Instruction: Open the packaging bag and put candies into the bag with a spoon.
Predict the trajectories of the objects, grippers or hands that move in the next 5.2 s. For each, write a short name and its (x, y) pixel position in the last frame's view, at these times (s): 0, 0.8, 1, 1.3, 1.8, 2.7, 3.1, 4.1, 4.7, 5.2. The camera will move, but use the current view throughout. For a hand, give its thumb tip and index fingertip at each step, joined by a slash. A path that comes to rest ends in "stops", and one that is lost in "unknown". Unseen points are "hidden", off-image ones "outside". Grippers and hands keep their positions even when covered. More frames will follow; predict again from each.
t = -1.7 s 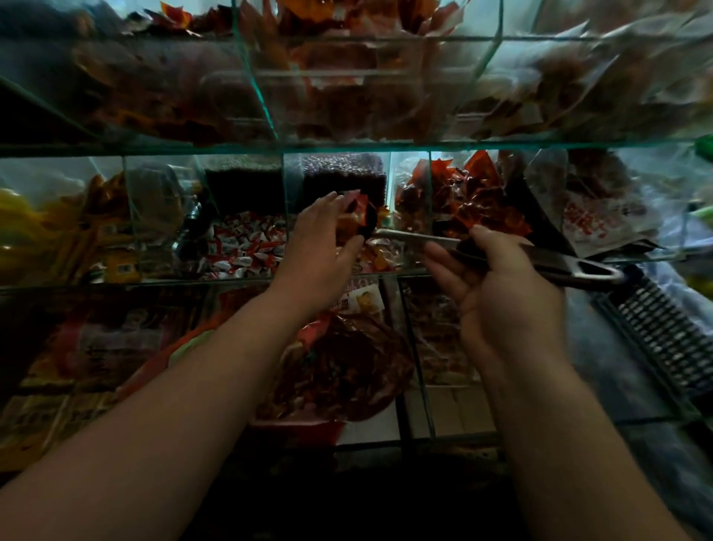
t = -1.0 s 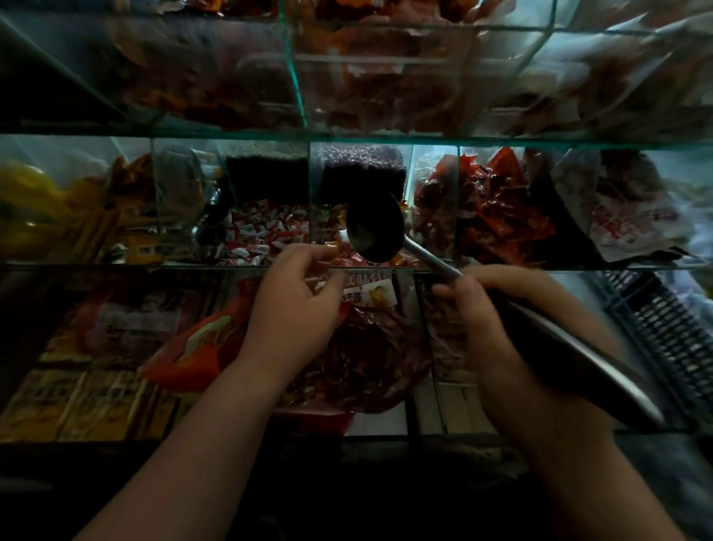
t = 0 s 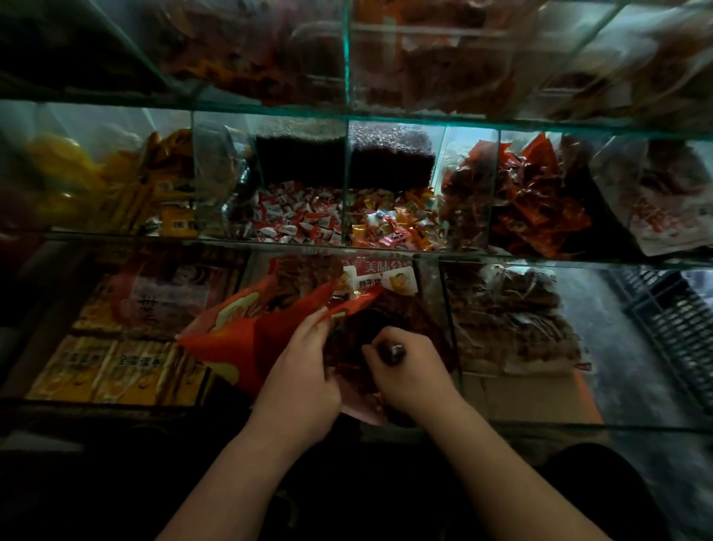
black ladle with metal shaft: (390, 352) (429, 355) (439, 361) (481, 365) (538, 361) (482, 200) (456, 200) (474, 349) (409, 349) (420, 350)
red-orange plastic candy bag: (312, 340) (314, 340) (315, 342) (320, 345) (342, 334) (342, 334) (342, 334) (316, 342) (304, 340) (304, 340)
scoop of multicolored wrapped candies: hidden (334, 348) (333, 349) (350, 343) (385, 315) (409, 189) hidden hidden hidden hidden
left hand: (336, 361)/(338, 307) (323, 372)/(326, 297) (325, 367)/(320, 297) (355, 348)/(331, 295) (386, 322)/(360, 283) (405, 205)/(378, 159) (401, 222)/(375, 174) (318, 340)/(316, 287) (315, 362)/(313, 289) (317, 368)/(317, 292)
right hand: (363, 348)/(371, 358) (429, 332)/(425, 345) (449, 336)/(442, 350) (501, 342)/(499, 360) (508, 363)/(521, 355) (485, 188)/(494, 193) (438, 215)/(439, 207) (432, 344)/(424, 340) (380, 339)/(378, 340) (390, 334)/(387, 343)

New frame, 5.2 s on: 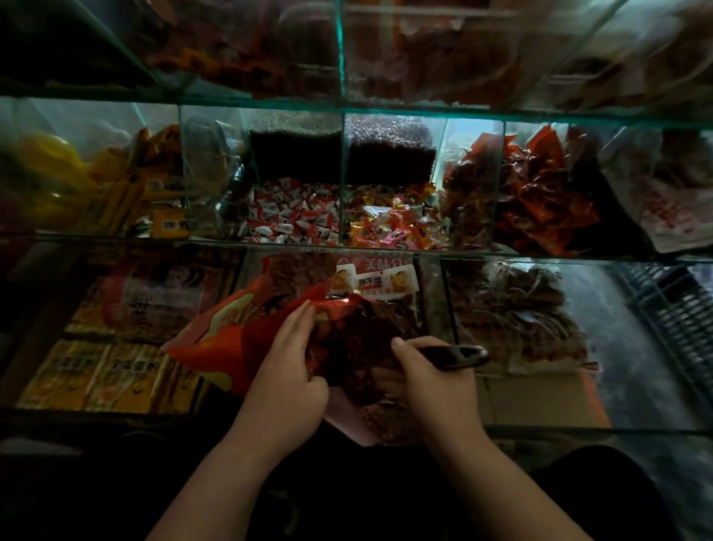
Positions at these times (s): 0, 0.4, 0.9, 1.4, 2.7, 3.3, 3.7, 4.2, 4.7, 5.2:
black ladle with metal shaft: (423, 356) (444, 365) (512, 375) (544, 378) (461, 188) (469, 284) (476, 375) (399, 346) (391, 355) (436, 355)
red-orange plastic candy bag: (301, 348) (307, 349) (331, 345) (331, 345) (331, 345) (331, 345) (314, 349) (305, 353) (299, 353) (297, 354)
scoop of red and gold wrapped candies: hidden (329, 349) (375, 348) (394, 321) hidden hidden hidden hidden hidden hidden
left hand: (315, 375)/(315, 296) (337, 357)/(313, 293) (389, 354)/(375, 309) (399, 328)/(386, 298) (397, 230)/(378, 192) (353, 307)/(355, 287) (318, 346)/(327, 316) (318, 378)/(322, 301) (313, 385)/(315, 304) (314, 385)/(312, 301)
right hand: (392, 339)/(389, 348) (448, 340)/(444, 348) (515, 354)/(521, 365) (522, 370)/(536, 370) (449, 217)/(445, 191) unknown

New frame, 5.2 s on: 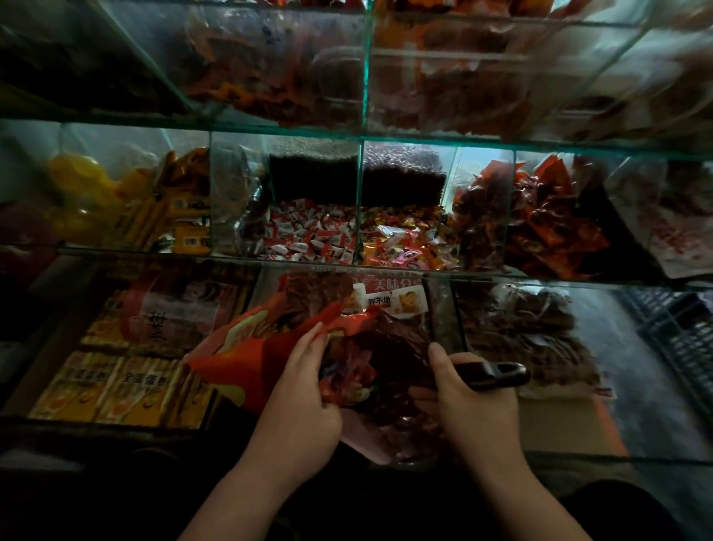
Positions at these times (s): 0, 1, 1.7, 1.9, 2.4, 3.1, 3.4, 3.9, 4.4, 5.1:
black ladle with metal shaft: (451, 374) (534, 399) (587, 402) (627, 350) (507, 231) (497, 233) (580, 317) (522, 389) (387, 376) (406, 366)
red-orange plastic candy bag: (317, 368) (356, 359) (356, 359) (356, 359) (356, 359) (356, 359) (356, 359) (336, 364) (322, 363) (323, 369)
scoop of orange and pink wrapped candies: (348, 374) (406, 350) (407, 341) (433, 287) (428, 207) hidden hidden hidden hidden hidden
left hand: (330, 401)/(329, 318) (414, 353)/(390, 315) (413, 328)/(405, 319) (436, 275)/(428, 265) (429, 210)/(406, 187) (412, 245)/(393, 218) (383, 303)/(381, 290) (327, 372)/(330, 321) (313, 405)/(324, 323) (317, 415)/(324, 329)
right hand: (433, 343)/(425, 363) (531, 367)/(529, 383) (533, 391)/(561, 394) (602, 353)/(620, 341) (503, 214)/(502, 216) (485, 229)/(482, 228) (584, 310)/(587, 306) (510, 380)/(492, 376) (369, 375)/(366, 384) (388, 368)/(382, 379)

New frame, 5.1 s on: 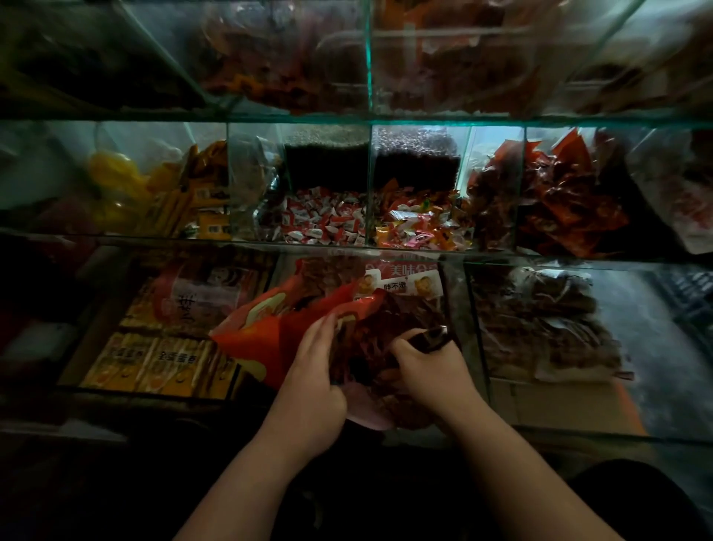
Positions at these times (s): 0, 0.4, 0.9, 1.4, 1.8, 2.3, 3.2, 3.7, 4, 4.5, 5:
black ladle with metal shaft: (414, 342) (440, 358) (480, 365) (540, 373) (567, 361) (589, 260) (522, 240) (523, 368) (426, 346) (432, 351) (484, 358)
red-orange plastic candy bag: (332, 340) (338, 339) (344, 339) (363, 334) (363, 334) (363, 334) (363, 334) (363, 334) (350, 335) (334, 334) (339, 334)
scoop of blue and pink wrapped candies: hidden (359, 356) (383, 348) (405, 333) (410, 311) (438, 224) (449, 212) (454, 207) stops
left hand: (330, 386)/(335, 306) (338, 381)/(342, 300) (372, 354)/(365, 295) (417, 334)/(402, 313) (421, 312)/(419, 294) (455, 211)/(448, 204) (427, 238)/(415, 211) (377, 312)/(373, 286) (361, 365)/(358, 330) (357, 369)/(357, 303) (370, 342)/(367, 292)
right hand: (397, 344)/(392, 355) (434, 344)/(425, 344) (495, 346)/(480, 352) (518, 369)/(529, 360) (535, 357)/(550, 347) (571, 255)/(580, 244) (505, 241)/(498, 236) (473, 407)/(482, 413) (405, 354)/(403, 345) (404, 333)/(398, 337) (490, 342)/(484, 349)

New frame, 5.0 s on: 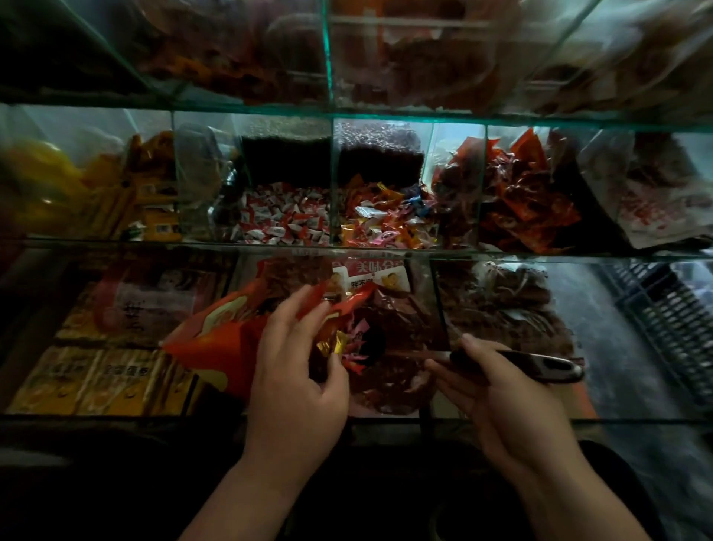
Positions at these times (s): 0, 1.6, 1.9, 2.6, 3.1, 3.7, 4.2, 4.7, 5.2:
black ladle with metal shaft: (451, 358) hidden (573, 307) (454, 238) (493, 295) (376, 356) (373, 354) (425, 365) (457, 375)
red-orange plastic candy bag: (303, 344) (320, 342) (320, 342) (320, 342) (320, 342) (300, 346) (292, 345) (300, 350) (307, 345)
scoop of pink and gold wrapped candies: (345, 346) (370, 318) (406, 253) hidden hidden hidden hidden hidden hidden
left hand: (337, 348)/(332, 296) (378, 309)/(371, 293) (404, 243)/(396, 232) (391, 244)/(381, 209) (357, 270)/(348, 235) (313, 383)/(317, 318) (311, 376)/(303, 307) (323, 380)/(314, 312) (322, 365)/(313, 300)

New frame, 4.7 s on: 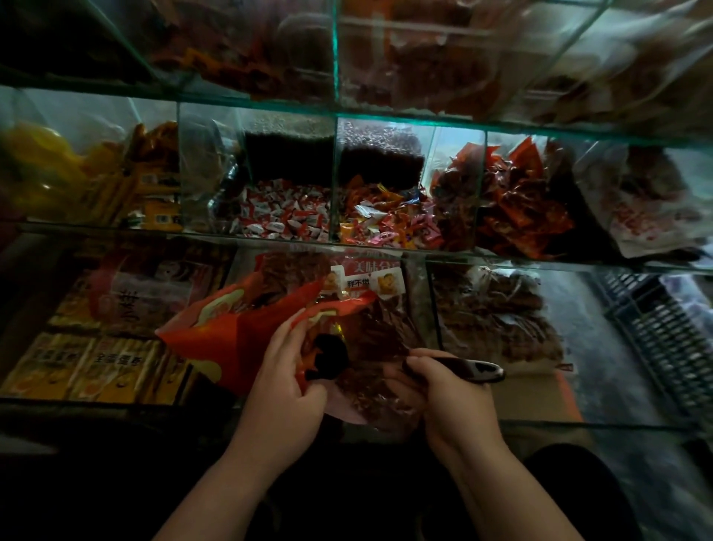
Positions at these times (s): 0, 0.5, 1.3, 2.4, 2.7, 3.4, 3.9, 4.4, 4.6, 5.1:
black ladle with metal shaft: (418, 364) (449, 373) (547, 299) (431, 349) (407, 360) (393, 357) (434, 363) (485, 364) (517, 362) (569, 262)
red-orange plastic candy bag: (295, 344) (302, 340) (313, 340) (313, 340) (301, 337) (301, 341) (301, 344) (311, 344) stops
few orange and pink wrapped candies: hidden (327, 350) (396, 247) hidden hidden hidden hidden hidden hidden hidden
few blue and black wrapped candies: hidden hidden hidden hidden hidden hidden (348, 346) (368, 347) (374, 342) (410, 221)
left hand: (317, 375)/(310, 307) (316, 359)/(309, 295) (387, 248)/(383, 211) (322, 318)/(320, 303) (313, 362)/(330, 319) unknown
right hand: (407, 364)/(403, 358) (465, 373)/(461, 366) (542, 292)/(548, 282) unknown

